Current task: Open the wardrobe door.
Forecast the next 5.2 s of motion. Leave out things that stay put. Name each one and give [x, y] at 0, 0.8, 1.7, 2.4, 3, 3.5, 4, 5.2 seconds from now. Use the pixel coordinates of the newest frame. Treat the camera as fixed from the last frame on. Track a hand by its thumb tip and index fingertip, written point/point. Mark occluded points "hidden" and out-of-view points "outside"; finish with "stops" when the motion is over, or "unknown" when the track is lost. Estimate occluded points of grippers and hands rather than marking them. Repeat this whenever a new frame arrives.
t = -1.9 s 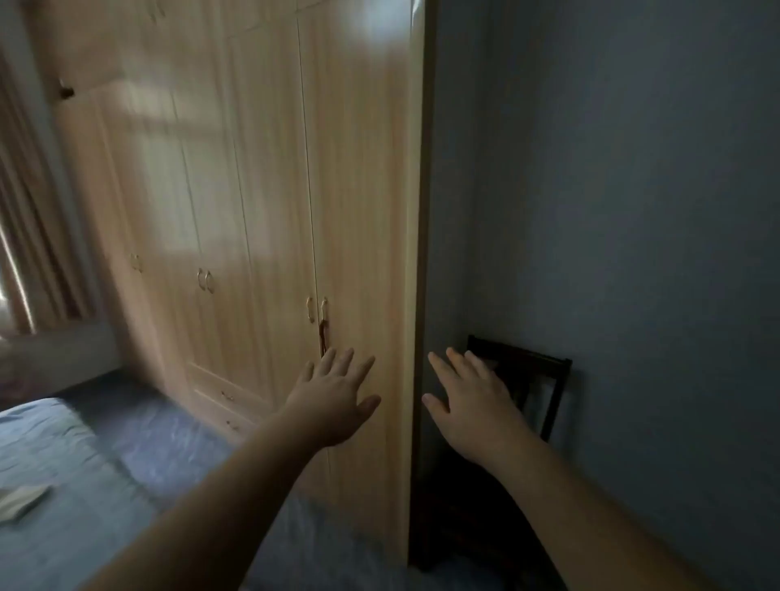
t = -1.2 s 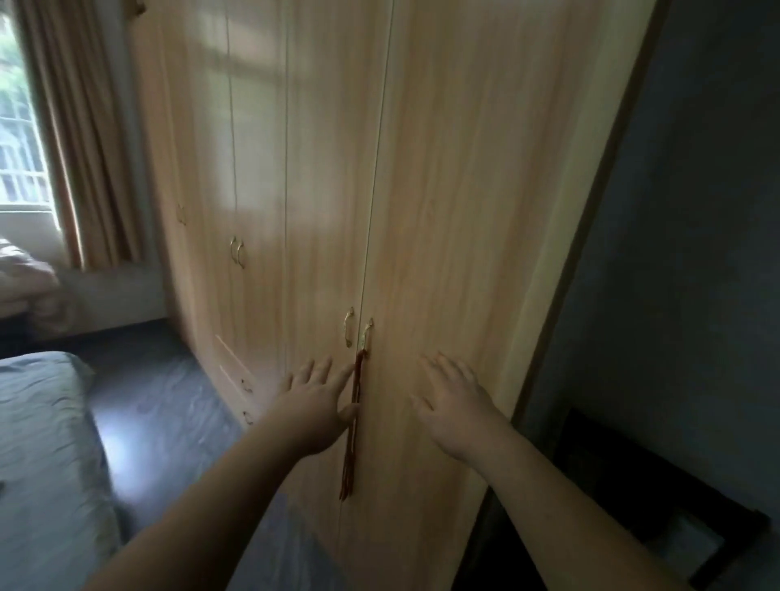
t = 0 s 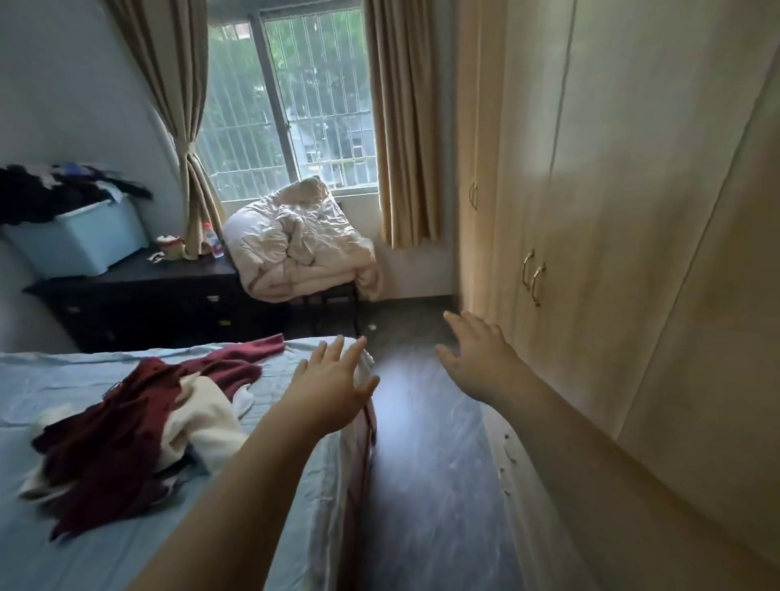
right wooden wardrobe door: [487, 177] [487, 177] [487, 177] [487, 177] [487, 177] [497, 172] [463, 184] [486, 217]
left hand: [374, 372]/[361, 332] [383, 245]/[378, 229] [396, 199]/[393, 191] [438, 185]/[442, 178] [450, 189]/[463, 183] [441, 191]/[456, 185] [404, 211]/[417, 206] [404, 203]/[418, 195]
right hand: [438, 342]/[448, 309] [414, 237]/[423, 226] [417, 197]/[423, 191] [442, 184]/[451, 180] [450, 199]/[462, 196] [462, 195]/[469, 195] [414, 206]/[413, 202] [395, 204]/[409, 195]

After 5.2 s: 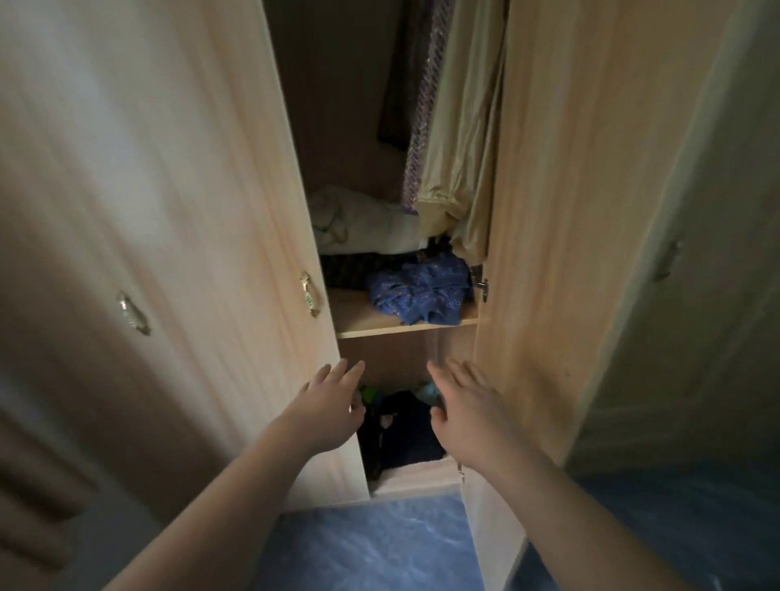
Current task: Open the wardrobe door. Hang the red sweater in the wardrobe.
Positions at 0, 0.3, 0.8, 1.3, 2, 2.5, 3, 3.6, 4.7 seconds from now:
left wooden wardrobe door: [201, 244] [201, 244] [230, 228] [181, 241] outside outside hidden hidden hidden
left hand: [362, 400]/[360, 355] [307, 351]/[301, 314] [327, 298]/[318, 284] [269, 379]/[271, 356] [32, 517]/[31, 462] outside/[267, 514] unknown
right hand: [432, 401]/[431, 354] [371, 351]/[371, 314] [358, 311]/[362, 281] [242, 323]/[253, 282] [66, 493]/[55, 424] outside/[351, 562] unknown

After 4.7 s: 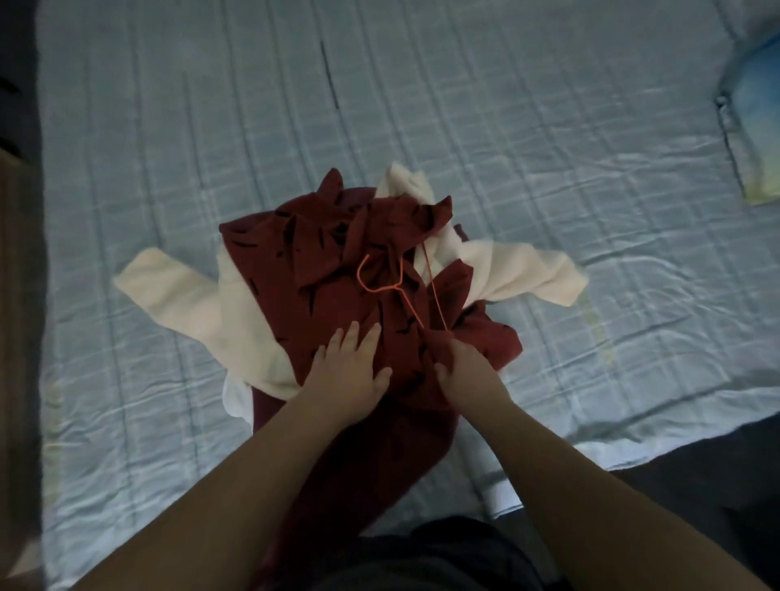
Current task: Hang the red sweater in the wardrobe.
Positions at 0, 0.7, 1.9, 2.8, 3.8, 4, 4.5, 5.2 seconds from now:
left hand: [387, 365]/[373, 319] [367, 354]/[356, 299] unknown
right hand: [438, 367]/[439, 343] [470, 317]/[477, 324] unknown

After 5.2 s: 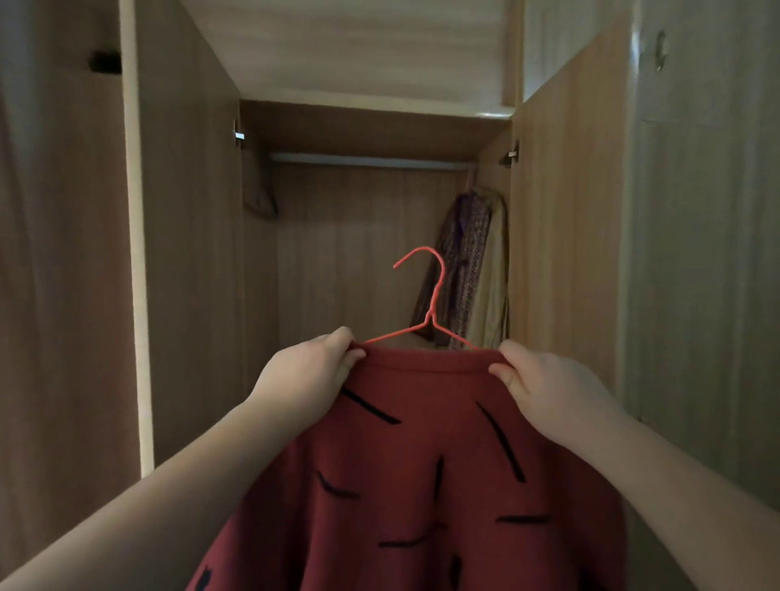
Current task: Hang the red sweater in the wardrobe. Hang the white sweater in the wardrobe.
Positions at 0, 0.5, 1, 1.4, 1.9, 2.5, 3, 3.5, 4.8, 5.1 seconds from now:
red patterned sweater on orange hanger: [427, 475] [427, 341] [430, 269] [451, 243] [465, 229] [448, 256] [438, 284] hidden hidden hidden
left hand: [361, 348]/[345, 355] [386, 283]/[377, 271] [411, 249]/[412, 226] [439, 223]/[438, 202] [450, 208]/[450, 194] [441, 225]/[442, 207] [480, 316]/[493, 292] [634, 546]/[671, 506] unknown
right hand: [489, 368]/[516, 376] [459, 272]/[472, 273] [459, 219]/[466, 223] [471, 192]/[478, 198] [474, 181]/[481, 183] [459, 219]/[464, 201] [507, 327]/[522, 303] outside unknown

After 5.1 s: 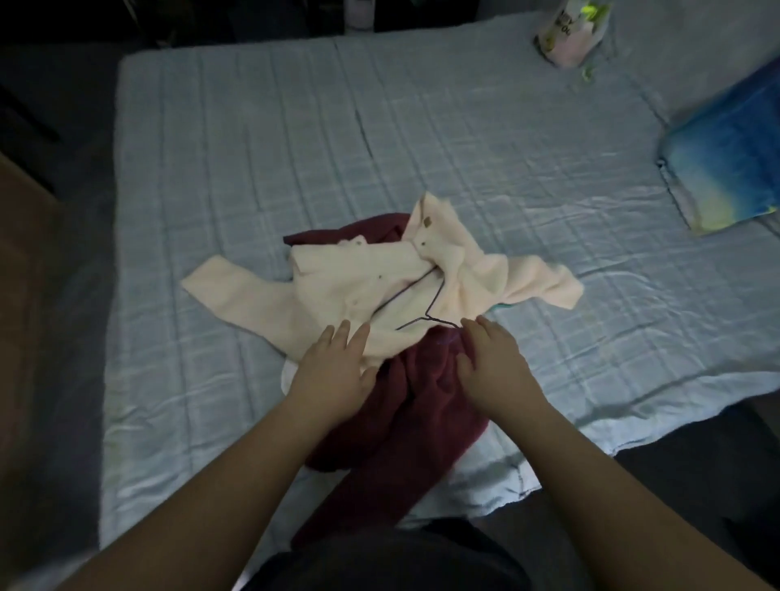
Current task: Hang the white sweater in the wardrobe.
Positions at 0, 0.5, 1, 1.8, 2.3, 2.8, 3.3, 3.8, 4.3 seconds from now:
white sweater on purple hanger: [384, 290] [384, 290] [399, 275] [426, 252] [438, 376] outside outside [724, 463] outside
left hand: [373, 363]/[362, 318] [407, 348]/[385, 311] [398, 353]/[392, 335] [400, 303]/[393, 289] [374, 402]/[358, 350] unknown
right hand: [465, 362]/[465, 326] [481, 293]/[470, 276] [469, 303]/[446, 282] [474, 267]/[483, 215] [533, 274]/[511, 223] outside unknown

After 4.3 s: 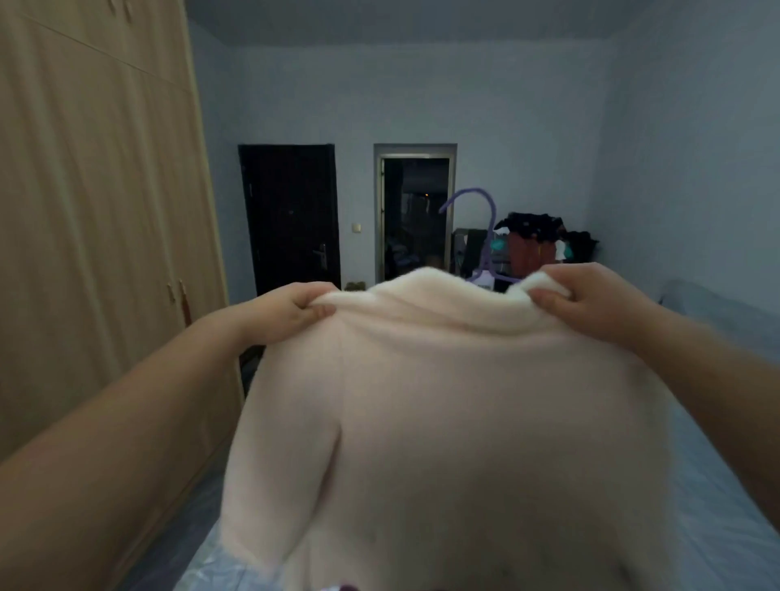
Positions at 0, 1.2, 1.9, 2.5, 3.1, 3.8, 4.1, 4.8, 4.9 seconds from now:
white sweater on purple hanger: [451, 439] [474, 398] [475, 393] [470, 394] [317, 447] hidden hidden outside outside
left hand: [337, 307]/[345, 312] [425, 281]/[422, 271] [435, 282]/[423, 284] [426, 281]/[406, 278] [222, 344]/[197, 314] unknown
right hand: [534, 289]/[538, 301] [576, 309]/[553, 326] [583, 278]/[576, 276] [537, 298]/[548, 258] [364, 307]/[360, 303] unknown

